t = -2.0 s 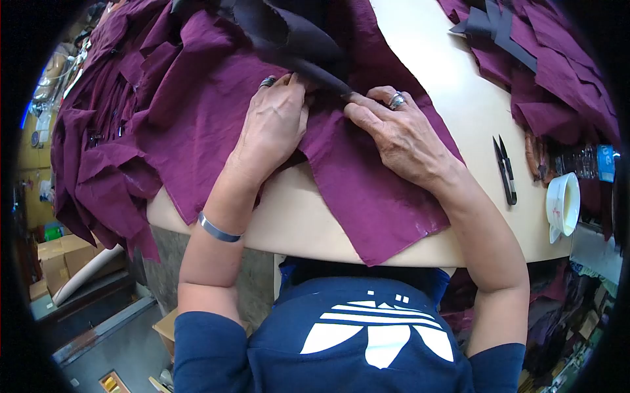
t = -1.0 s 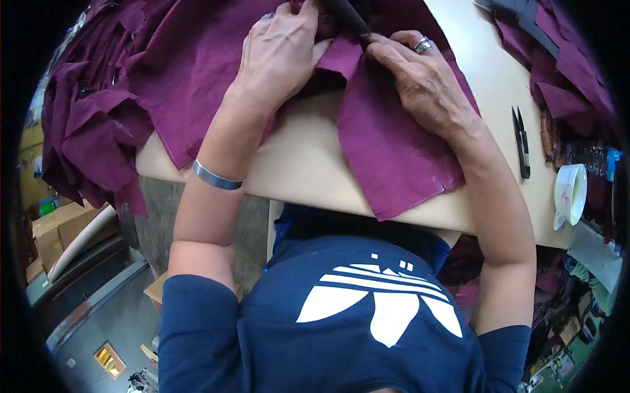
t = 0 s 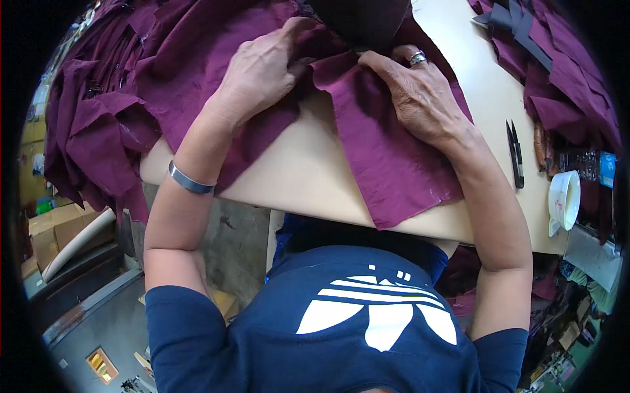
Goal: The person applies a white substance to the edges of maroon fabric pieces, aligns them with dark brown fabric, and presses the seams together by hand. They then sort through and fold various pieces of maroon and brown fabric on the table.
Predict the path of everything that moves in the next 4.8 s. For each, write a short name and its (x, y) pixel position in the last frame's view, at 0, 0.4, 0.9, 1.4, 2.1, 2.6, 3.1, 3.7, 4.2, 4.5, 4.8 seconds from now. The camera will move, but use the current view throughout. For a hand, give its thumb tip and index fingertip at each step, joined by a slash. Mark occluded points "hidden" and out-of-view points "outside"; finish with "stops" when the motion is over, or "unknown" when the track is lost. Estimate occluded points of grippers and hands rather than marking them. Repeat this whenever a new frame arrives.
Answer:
maroon garment piece with dark brown lining: (310, 54) (319, 47) (310, 46) (324, 49) (335, 58) (360, 49) (317, 73) (331, 79) (347, 71) stops
left hand: (301, 57)/(305, 28) (300, 21)/(324, 10) (300, 20)/(315, 8) (347, 34)/(356, 12) (358, 65)/(377, 48) (347, 187)/(362, 103) (370, 78)/(379, 84) (387, 170)/(394, 134) (378, 87)/(379, 113) (370, 87)/(383, 118) (397, 143)/(396, 128)
right hand: (399, 76)/(362, 54) (406, 86)/(353, 50) (417, 114)/(376, 79) (407, 88)/(377, 49) (442, 213)/(430, 191) (545, 139)/(577, 95) (444, 24)/(446, 4) (458, 16)/outside (467, 29)/(463, 9) (472, 36)/(463, 19) (477, 39)/(463, 19)

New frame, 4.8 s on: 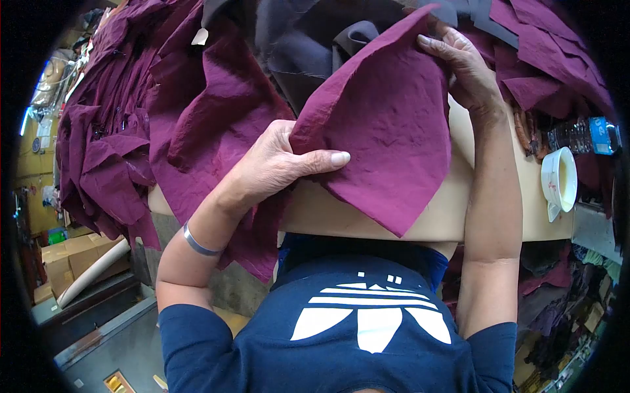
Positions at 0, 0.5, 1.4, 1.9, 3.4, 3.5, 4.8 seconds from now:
maroon garment piece with dark brown lining: (300, 98) (303, 102) (321, 102) (317, 101) (320, 79) (327, 104) (281, 93)
left hand: (344, 157)/(348, 143) (350, 170)/(354, 160) (433, 89)/(423, 43) (388, 156)/(395, 111) (368, 75)/(379, 67) (351, 92)/(359, 86) (243, 40)/(257, 28)
right hand: (424, 36)/(413, 19) (421, 41)/(406, 17) (435, 59)/(407, 9) (448, 38)/outside (442, 24)/outside (467, 19)/outside (414, 64)/(399, 26)

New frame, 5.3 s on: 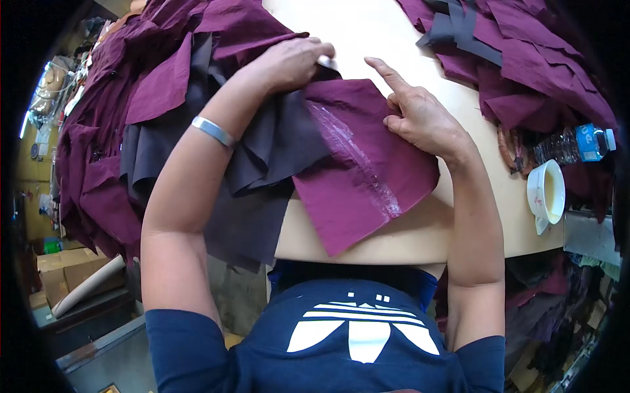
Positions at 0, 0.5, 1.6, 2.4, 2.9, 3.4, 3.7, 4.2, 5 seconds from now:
maroon garment piece with dark brown lining: (276, 123) (259, 118) stops
left hand: (315, 61)/(330, 53) (368, 90)/(389, 67) (410, 321)/(374, 317) (406, 316)/(367, 309) (401, 318)/(395, 309) (378, 54)/(390, 45) (344, 39)/(383, 50) (356, 22)/(390, 44) (305, 19)/(356, 55)
right hand: (399, 119)/(371, 64) (403, 93)/(381, 52) (396, 91)/(380, 57) (398, 93)/(382, 55) (398, 94)/(382, 56) (415, 71)/(367, 24) (342, 127)/(353, 29) (332, 147)/(341, 31) (332, 140)/(332, 47)

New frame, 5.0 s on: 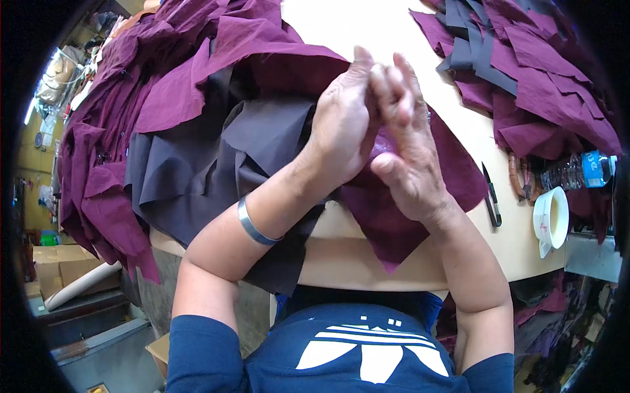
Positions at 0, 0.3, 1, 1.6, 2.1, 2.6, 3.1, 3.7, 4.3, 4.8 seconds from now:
maroon garment piece with dark brown lining: (276, 136) (276, 136) (276, 136) (276, 136) (276, 136) (276, 136) (276, 136) (276, 136) (290, 155) (281, 151)
left hand: (345, 41)/(396, 87) (344, 49)/(381, 91) (363, 53)/(400, 71) (361, 53)/(390, 72) (368, 52)/(378, 73) (382, 65)/(386, 89) (410, 108)/(406, 109) (330, 294)/(342, 281) (371, 193)/(378, 183) (326, 183)/(322, 160)
right hand: (376, 180)/(371, 74) (368, 199)/(356, 85) (454, 154)/(384, 67) (376, 150)/(378, 72) (372, 137)/(374, 79) (387, 143)/(374, 75) (433, 113)/(401, 63) (395, 116)/(402, 78) (408, 112)/(408, 75) (413, 133)/(408, 91)

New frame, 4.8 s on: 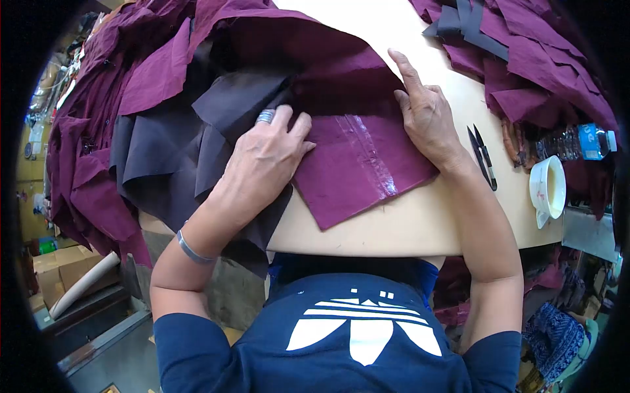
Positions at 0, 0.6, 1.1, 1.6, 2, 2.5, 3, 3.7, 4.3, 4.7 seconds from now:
maroon garment piece with dark brown lining: (261, 113) (270, 108) (269, 108) (268, 108) (270, 107) (271, 107) (268, 107) (273, 109) stops
left hand: (310, 145)/(305, 122) (371, 146)/(384, 125) (377, 148)/(379, 127) (378, 147)/(375, 124) (377, 146)/(379, 131) (378, 145)/(381, 125) (379, 132)/(378, 125) (383, 147)/(386, 142) (397, 161)/(399, 156) (402, 168)/(410, 168)
right hand: (400, 93)/(392, 49) (410, 94)/(397, 50) (407, 93)/(393, 50) (408, 94)/(392, 51) (408, 91)/(393, 50) (408, 90)/(393, 50) (409, 91)/(392, 51) (400, 91)/(385, 49) (394, 89)/(380, 52) (395, 90)/(379, 53)

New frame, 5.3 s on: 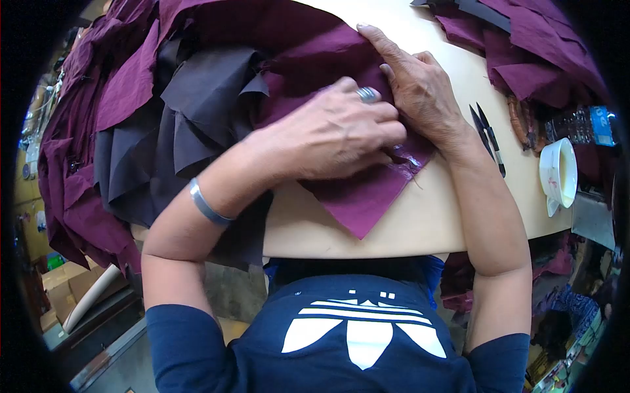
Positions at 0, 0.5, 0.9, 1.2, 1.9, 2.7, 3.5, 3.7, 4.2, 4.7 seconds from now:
left hand: (382, 158)/(387, 144) (341, 122)/(353, 112) (346, 125)/(360, 116) (335, 114)/(348, 106) (344, 116)/(349, 109) (334, 106)/(338, 101) (337, 106)/(339, 101) (337, 104)/(341, 99) (337, 104)/(338, 97) (325, 95)/(341, 90)
right hand: (383, 70)/(359, 28) (384, 68)/(359, 27) (383, 68)/(357, 26) (384, 68)/(359, 25) (389, 69)/(362, 28) (390, 70)/(366, 29) (399, 68)/(375, 30) (399, 67)/(375, 30) (402, 70)/(378, 33) (405, 72)/(383, 33)

